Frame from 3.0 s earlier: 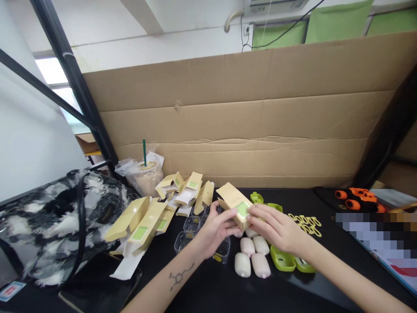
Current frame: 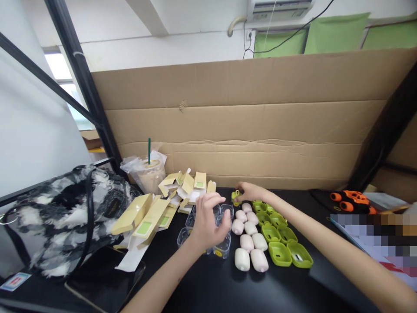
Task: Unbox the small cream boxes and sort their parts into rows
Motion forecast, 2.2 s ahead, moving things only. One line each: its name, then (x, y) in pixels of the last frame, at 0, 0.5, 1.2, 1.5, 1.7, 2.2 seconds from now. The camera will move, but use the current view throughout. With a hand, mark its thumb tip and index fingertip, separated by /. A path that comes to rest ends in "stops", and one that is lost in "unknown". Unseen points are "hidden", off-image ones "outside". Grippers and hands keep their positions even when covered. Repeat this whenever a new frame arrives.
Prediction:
green lid with yellow loop and white insert: (236, 197) (244, 207) (242, 273) (241, 279) (248, 261) (261, 242)
clear plastic case base: hidden hidden (231, 281) (230, 287) (230, 283) (183, 264)
left hand: (224, 212)/(224, 201) (246, 222)/(239, 195) (241, 294)/(233, 250) (238, 299)/(226, 257) (231, 296)/(228, 267) (176, 282)/(176, 260)
right hand: (233, 191)/(231, 186) (243, 211)/(239, 199) (247, 265)/(245, 273) (249, 272)/(245, 278) (256, 251)/(252, 256) (267, 229)/(262, 237)

